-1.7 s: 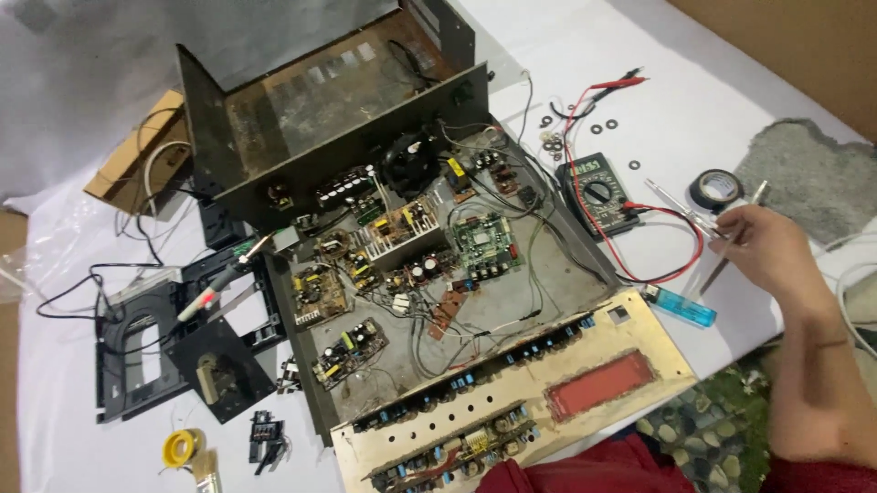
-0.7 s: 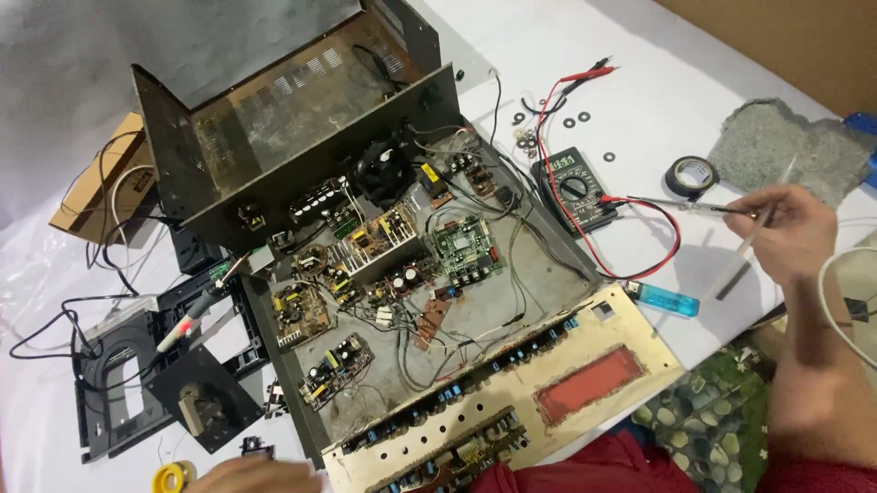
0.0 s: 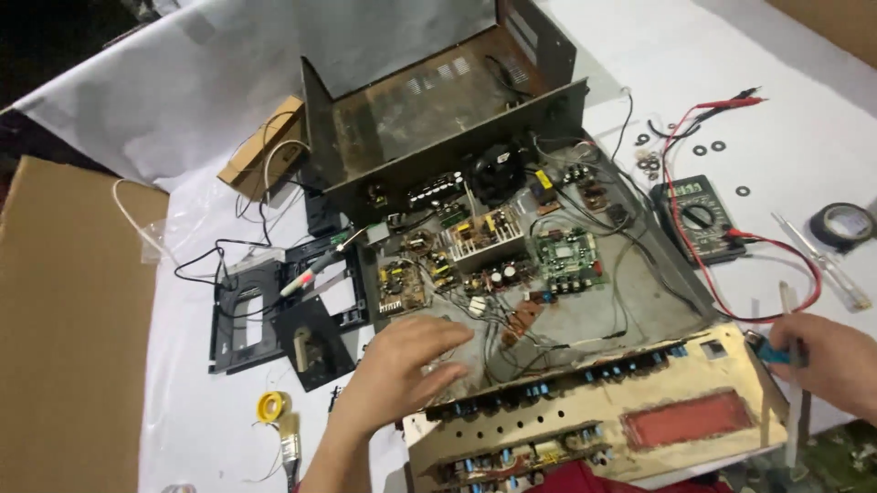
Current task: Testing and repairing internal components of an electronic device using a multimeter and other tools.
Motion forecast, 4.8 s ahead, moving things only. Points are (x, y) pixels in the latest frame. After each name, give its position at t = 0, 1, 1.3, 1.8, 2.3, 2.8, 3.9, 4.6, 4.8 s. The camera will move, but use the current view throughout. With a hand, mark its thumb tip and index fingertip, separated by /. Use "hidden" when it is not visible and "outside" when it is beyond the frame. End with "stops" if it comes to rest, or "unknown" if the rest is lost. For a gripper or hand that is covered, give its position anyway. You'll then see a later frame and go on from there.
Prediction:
translucent hot glue stick: (793, 377) (539, 225) (537, 239) (515, 274) (514, 282) (514, 284) (510, 284) stops
blue lighter: (774, 351) (415, 309) (382, 304) hidden hidden hidden (413, 303) stops
left hand: (472, 371)/(475, 338) (424, 315)/(434, 298) (396, 298)/(406, 301) (405, 296)/(415, 314) (405, 296)/(414, 317) (408, 289)/(416, 314) (403, 301)/(421, 299) (406, 300)/(416, 322) (406, 299)/(415, 322)
right hand: (778, 372)/(782, 350) (475, 241)/(460, 257) (471, 254)/(474, 251) (464, 283)/(454, 280) (462, 294)/(452, 289) (463, 293)/(449, 291) (461, 296)/(456, 290) stops

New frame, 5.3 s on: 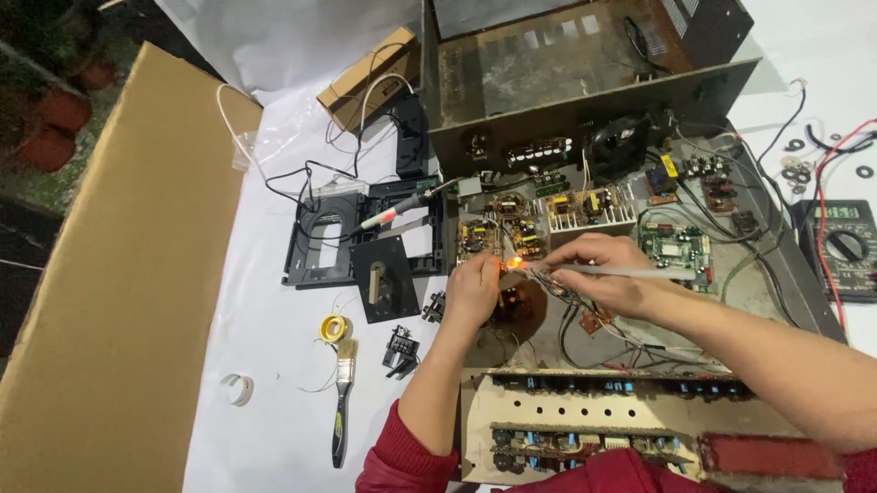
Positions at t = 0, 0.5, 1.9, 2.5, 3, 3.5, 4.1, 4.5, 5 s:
translucent hot glue stick: (608, 270) (666, 206) (727, 314) (807, 248) (861, 306) (854, 321) (826, 318) (807, 315) (762, 317)
blue lighter: (497, 271) (485, 268) (628, 288) (628, 268) (634, 297) (654, 300) (645, 296) (646, 298) (646, 307)
left hand: (490, 259)/(498, 282) (517, 266)/(489, 241) (614, 299)/(616, 289) (593, 267)/(611, 276) (592, 289)/(604, 304) (636, 308)/(665, 291) (631, 309)/(660, 290) (633, 311)/(663, 294) (639, 327)/(659, 300)
right hand: (552, 274)/(545, 262) (613, 226)/(616, 247) (707, 296)/(699, 275) (769, 237)/(741, 226) (813, 296)/(795, 290) (769, 313)/(769, 312) (748, 312)/(749, 315) (737, 314)/(734, 312) (718, 312)/(713, 317)

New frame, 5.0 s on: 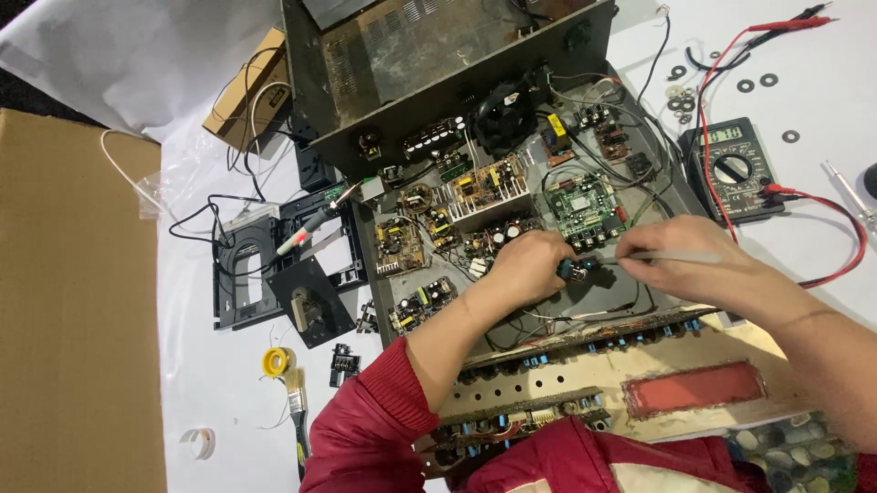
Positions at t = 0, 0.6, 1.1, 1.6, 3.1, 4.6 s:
translucent hot glue stick: (665, 256) (657, 257) (677, 254) (655, 252) (668, 228) (665, 246)
blue lighter: (565, 268) (565, 270) (568, 269) (577, 268) (585, 258) (576, 269)
left hand: (561, 289)/(575, 258) (558, 284)/(574, 262) (567, 289)/(581, 258) (566, 279)/(581, 257) (570, 269)/(577, 259) (568, 289)/(573, 266)
right hand: (625, 261)/(624, 265) (624, 266)/(623, 266) (630, 265)/(622, 265) (618, 265)/(615, 264) (625, 248)/(625, 244) (621, 260)/(621, 264)

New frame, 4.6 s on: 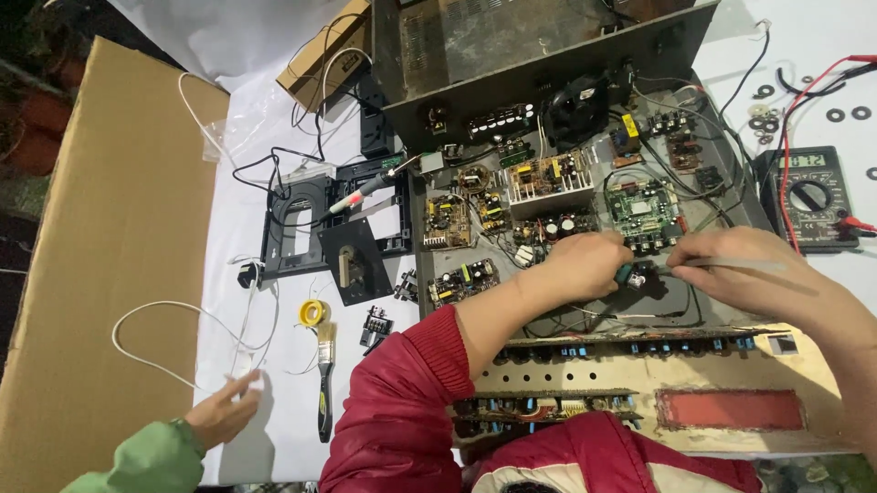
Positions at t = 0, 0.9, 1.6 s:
translucent hot glue stick: (726, 263) (718, 244) (720, 249)

